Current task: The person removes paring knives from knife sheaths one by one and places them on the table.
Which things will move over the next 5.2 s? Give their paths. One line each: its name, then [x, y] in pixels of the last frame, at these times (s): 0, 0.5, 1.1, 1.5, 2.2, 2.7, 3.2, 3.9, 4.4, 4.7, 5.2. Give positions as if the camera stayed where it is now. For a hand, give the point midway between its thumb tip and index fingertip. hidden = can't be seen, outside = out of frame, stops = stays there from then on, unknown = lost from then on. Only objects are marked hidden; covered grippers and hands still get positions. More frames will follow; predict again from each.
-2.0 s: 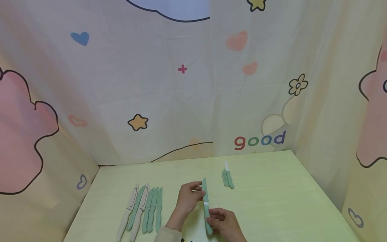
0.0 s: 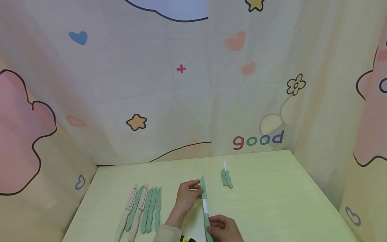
green-handled paring knife: [206, 218] [207, 220] [206, 221] [207, 221] [210, 216] [212, 212] [212, 211] [212, 208] [213, 206] [212, 204] [213, 201]
green knife sheath: [203, 187] [203, 186] [201, 184] [200, 185] [202, 188] [204, 190] [205, 193] [206, 196] [207, 199] [208, 199] [208, 202]
left hand: [203, 181] [203, 180] [202, 179] [201, 179] [202, 183] [205, 185] [205, 187] [206, 189] [207, 191] [207, 192] [208, 194]
right hand: [206, 218] [207, 219] [207, 222] [208, 222] [210, 215] [212, 211] [212, 210] [212, 207] [212, 204] [212, 202] [213, 199]

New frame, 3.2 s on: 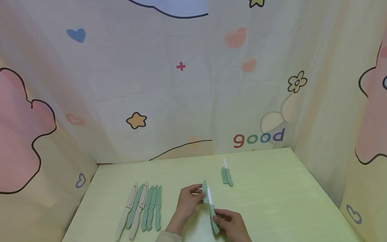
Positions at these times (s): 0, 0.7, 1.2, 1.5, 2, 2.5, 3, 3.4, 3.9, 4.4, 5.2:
green-handled paring knife: [212, 209] [212, 206] [213, 204] [213, 202] [213, 200] [212, 198] [213, 197] [213, 196] [214, 195] [216, 194] [216, 187]
green knife sheath: [205, 192] [206, 194] [207, 197] [208, 198] [208, 200] [208, 201] [208, 202] [209, 202] [209, 200] [211, 198] [211, 191]
left hand: [205, 185] [206, 188] [207, 189] [208, 190] [209, 192] [209, 194] [209, 195] [209, 194] [210, 196] [210, 195] [210, 188]
right hand: [212, 208] [212, 205] [212, 202] [213, 200] [213, 197] [212, 196] [213, 195] [213, 195] [213, 196] [215, 195] [215, 188]

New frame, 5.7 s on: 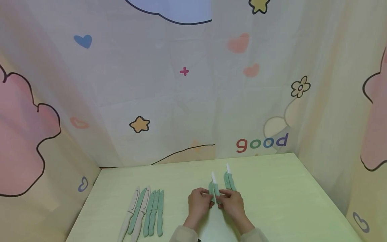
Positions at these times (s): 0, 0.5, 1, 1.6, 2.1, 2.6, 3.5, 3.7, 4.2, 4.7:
green-handled paring knife: [216, 189] [216, 187] [216, 184] stops
left hand: [211, 189] [210, 185] [211, 183] [212, 181] [213, 182] [212, 182] [207, 190] [202, 192] [187, 200] [174, 207]
right hand: [217, 189] [217, 186] [217, 184] [219, 183] [219, 183] [219, 182] [210, 191] [205, 193] [193, 200] [183, 206]

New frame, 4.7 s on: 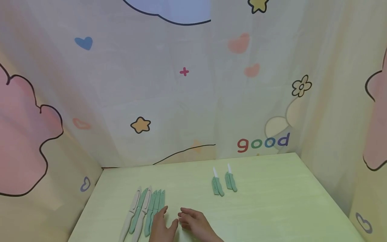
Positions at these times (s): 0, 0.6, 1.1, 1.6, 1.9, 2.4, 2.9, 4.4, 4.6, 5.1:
green-handled paring knife: [161, 212] [161, 212] [164, 216] [165, 215] [167, 215] [170, 214] [176, 213] [190, 210] [192, 210] [198, 210]
green knife sheath: [162, 200] [162, 200] [163, 201] [163, 200] [164, 200] [168, 197] [174, 195] [188, 192] [191, 192] [196, 192]
left hand: [174, 207] [169, 212] [167, 212] [167, 212] [167, 213] [171, 211] [179, 212] [192, 210] [195, 209] [199, 209]
right hand: [183, 206] [172, 212] [171, 213] [173, 213] [176, 212] [180, 210] [183, 208] [193, 207] [195, 207] [199, 207]

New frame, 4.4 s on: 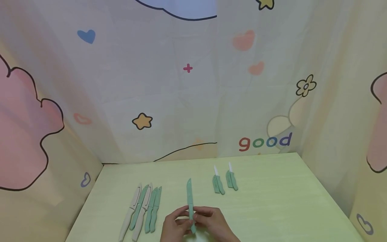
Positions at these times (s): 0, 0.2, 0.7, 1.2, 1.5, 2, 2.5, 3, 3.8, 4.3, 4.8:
green-handled paring knife: [191, 208] [194, 208] [199, 208] [203, 209] [204, 210] [204, 211] [204, 213] [204, 215] stops
green knife sheath: [189, 190] [192, 190] [198, 190] [201, 191] [202, 191] [203, 192] [202, 194] stops
left hand: [193, 208] [196, 207] [200, 207] [204, 208] [205, 208] [203, 206] [202, 192] [203, 189] stops
right hand: [194, 205] [196, 205] [200, 205] [204, 206] [204, 207] [205, 207] [204, 209] [205, 212] stops

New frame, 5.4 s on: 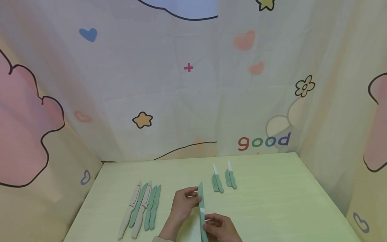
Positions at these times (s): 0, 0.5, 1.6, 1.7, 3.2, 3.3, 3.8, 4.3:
right hand: [203, 216] [203, 217] [204, 224] [203, 224] [205, 218] [205, 218] [206, 215] [208, 211]

